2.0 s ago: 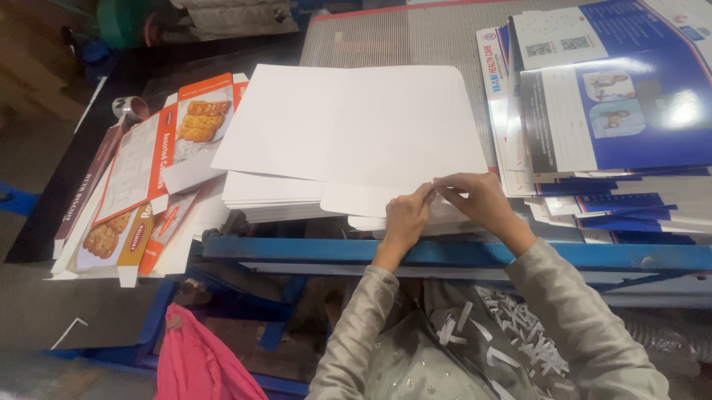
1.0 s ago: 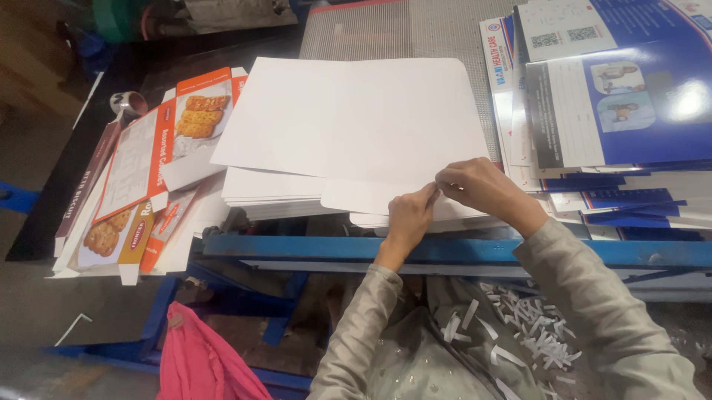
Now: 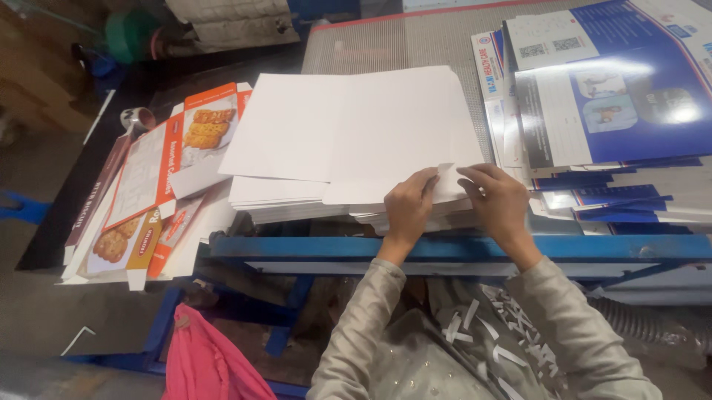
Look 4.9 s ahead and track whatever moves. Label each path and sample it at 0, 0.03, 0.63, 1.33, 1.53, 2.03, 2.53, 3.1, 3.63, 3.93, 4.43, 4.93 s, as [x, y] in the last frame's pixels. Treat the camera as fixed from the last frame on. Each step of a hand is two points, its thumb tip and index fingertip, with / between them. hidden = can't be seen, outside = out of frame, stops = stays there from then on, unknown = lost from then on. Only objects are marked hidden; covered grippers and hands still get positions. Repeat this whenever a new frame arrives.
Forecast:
white and blue printed card folder: [356, 133] [356, 133] [355, 140] [358, 124] [353, 124] [356, 122] [352, 125] [354, 125] [354, 126] [353, 132] [353, 147] [361, 150]
left hand: [436, 178]/[435, 172] [437, 178]/[437, 172] [380, 175]/[361, 173] [386, 187]/[368, 152] [379, 170]/[367, 150] [397, 165]/[393, 146] [395, 163]/[390, 145] [397, 162]/[393, 144] [441, 177]/[447, 158] [441, 177]/[445, 155] [407, 206]/[394, 178] [376, 222]/[354, 197]
right hand: [461, 183]/[459, 173] [460, 181]/[458, 170] [467, 169]/[469, 166] [369, 193]/[362, 160] [391, 162]/[391, 128] [445, 134]/[450, 133] [457, 150]/[464, 151] [457, 147]/[463, 142] [460, 160]/[468, 157] [452, 146]/[462, 145] [433, 231]/[443, 195] [433, 240]/[444, 203]

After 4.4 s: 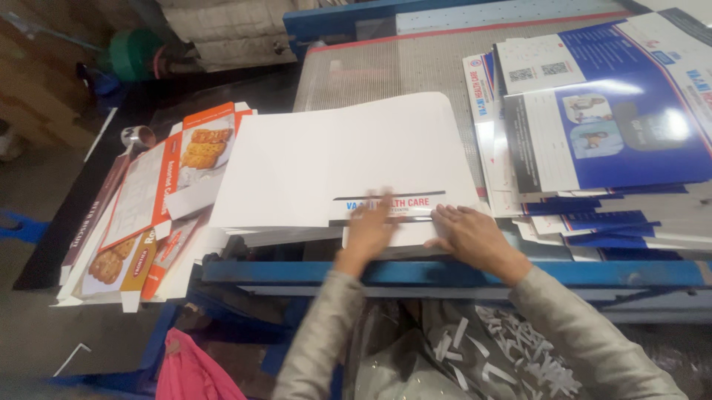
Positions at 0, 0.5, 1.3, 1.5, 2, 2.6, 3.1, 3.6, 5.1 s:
white and blue printed card folder: [345, 163] [352, 165] [371, 85] [535, 106] [629, 97] [598, 99] [589, 103] stops
white and blue printed card folder: hidden hidden [344, 182] [344, 182] [344, 182] [349, 168] [346, 174] [342, 175] [342, 158]
left hand: [401, 218]/[389, 190] [370, 235]/[348, 210] [298, 118]/[304, 107] [371, 59]/[403, 66] [465, 168]/[452, 165] [391, 229]/[379, 209] [408, 243]/[383, 214] [433, 231]/[417, 220] [428, 218]/[434, 203]
right hand: [426, 244]/[435, 208] [426, 253]/[437, 217] [446, 294]/[460, 291] [499, 250]/[510, 241] [584, 177]/[577, 162] [559, 178]/[550, 156] [457, 242]/[448, 208] [451, 207]/[454, 200] [443, 206]/[434, 200]

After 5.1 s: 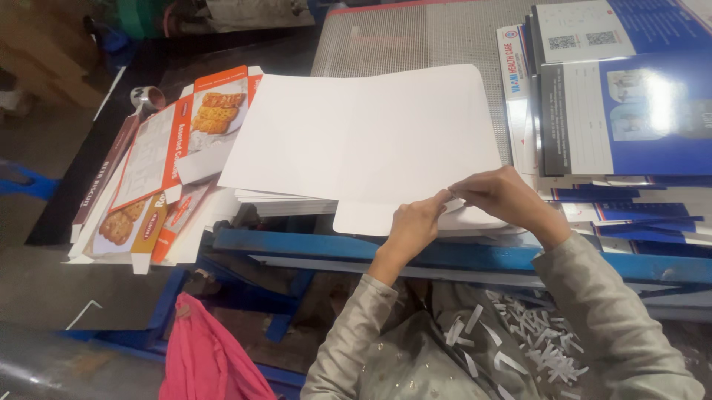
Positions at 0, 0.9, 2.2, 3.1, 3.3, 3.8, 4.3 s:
white and blue printed card folder: [364, 139] [368, 139] [365, 144] [366, 134] [359, 134] [362, 129] [360, 123]
left hand: [444, 207]/[452, 191] [441, 207]/[446, 195] [438, 200]/[438, 188] [393, 177]/[366, 166] [394, 181]/[357, 160] [375, 178]/[402, 157] [385, 174]/[390, 156]
right hand: [461, 195]/[452, 188] [457, 197]/[451, 189] [490, 181]/[488, 180] [484, 174]/[486, 173] [478, 172]/[487, 171] [468, 158]/[471, 142] [415, 160]/[425, 120]

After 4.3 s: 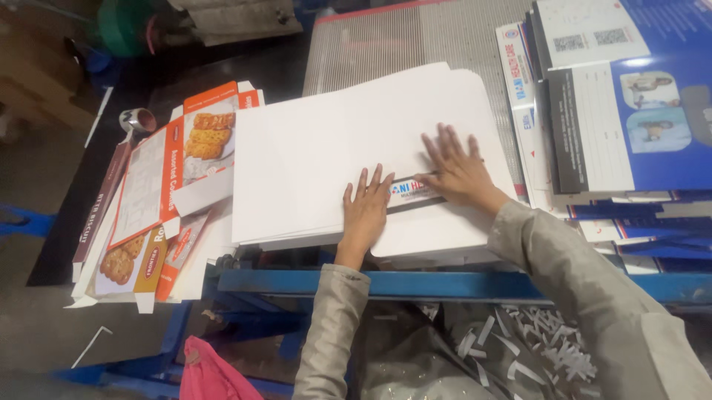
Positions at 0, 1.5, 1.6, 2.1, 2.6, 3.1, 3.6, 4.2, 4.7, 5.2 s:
white and blue printed card folder: [358, 153] [379, 190] [391, 195] [364, 91] outside [663, 93] [651, 86] stops
white and blue printed card folder: hidden hidden hidden [397, 238] [397, 238] [382, 190] [382, 187] [364, 179] [364, 176] [362, 172]
left hand: [387, 195]/[391, 175] [440, 261]/[442, 254] [399, 258]/[413, 250] [221, 165]/[221, 125] [526, 167]/[505, 154] [419, 248]/[398, 216] [422, 261]/[410, 239] [449, 213]/[449, 206] [448, 223]/[451, 209] [445, 221]/[447, 209]
right hand: [417, 178]/[426, 135] [476, 264]/[463, 257] [492, 261]/[479, 259] [486, 267]/[480, 273] [639, 200]/[630, 171] [588, 171]/[584, 137] [523, 238]/[510, 231] [470, 217]/[467, 204] [460, 213]/[456, 207] [460, 215]/[456, 206]

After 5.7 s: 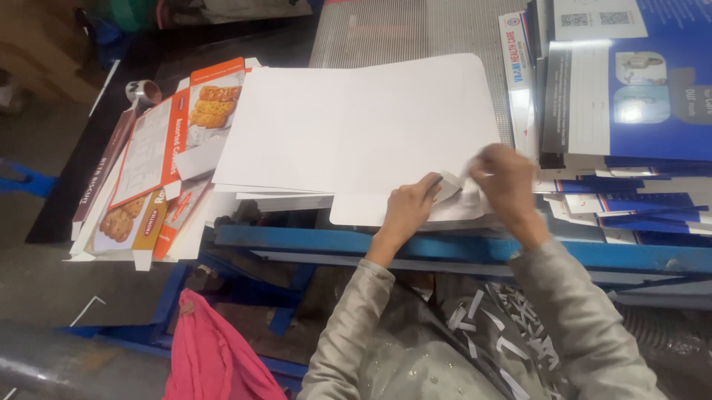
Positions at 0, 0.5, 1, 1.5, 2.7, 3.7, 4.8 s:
white and blue printed card folder: [362, 129] [371, 132] [366, 133] [363, 127] [353, 128] [361, 119] [436, 155]
left hand: [438, 187]/[440, 178] [453, 170]/[448, 166] [458, 165]/[454, 162] [379, 174]/[362, 174] [375, 173]/[376, 153] [436, 185]/[430, 159] [352, 166]/[357, 152]
right hand: [475, 164]/[481, 160] [471, 182]/[474, 172] [469, 169]/[478, 160] [479, 160]/[482, 158] [414, 160]/[420, 120] [440, 202]/[462, 157] [498, 223]/[533, 186]

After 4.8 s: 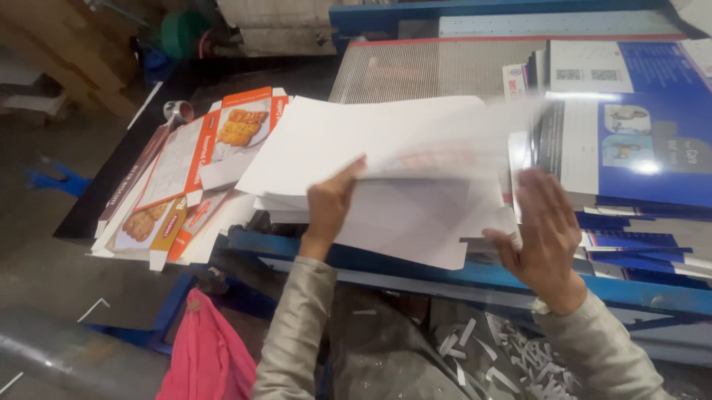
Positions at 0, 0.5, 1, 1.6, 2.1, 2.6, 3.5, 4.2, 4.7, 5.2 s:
white and blue printed card folder: [428, 167] [544, 108] [654, 123] [611, 110] stops
white and blue printed card folder: [356, 161] [356, 161] [368, 168] [362, 156] [369, 153] [367, 151] [371, 146] [367, 160] [365, 151] [369, 146]
left hand: [355, 175]/[360, 163] [392, 62]/[403, 76] [435, 273]/[433, 211] [411, 231]/[417, 220] [439, 212]/[441, 196] [434, 214]/[436, 202] [432, 212]/[434, 205] [438, 215]/[433, 213] [380, 194]/[365, 190] [386, 189]/[372, 169]
right hand: [480, 231]/[510, 197] [550, 231]/[549, 213] [630, 185]/[620, 168] [473, 231]/[459, 213] [449, 206]/[443, 192] [442, 205]/[442, 196] [438, 203]/[443, 200] [458, 221]/[456, 212] [472, 188]/[475, 184] [453, 183]/[456, 175]

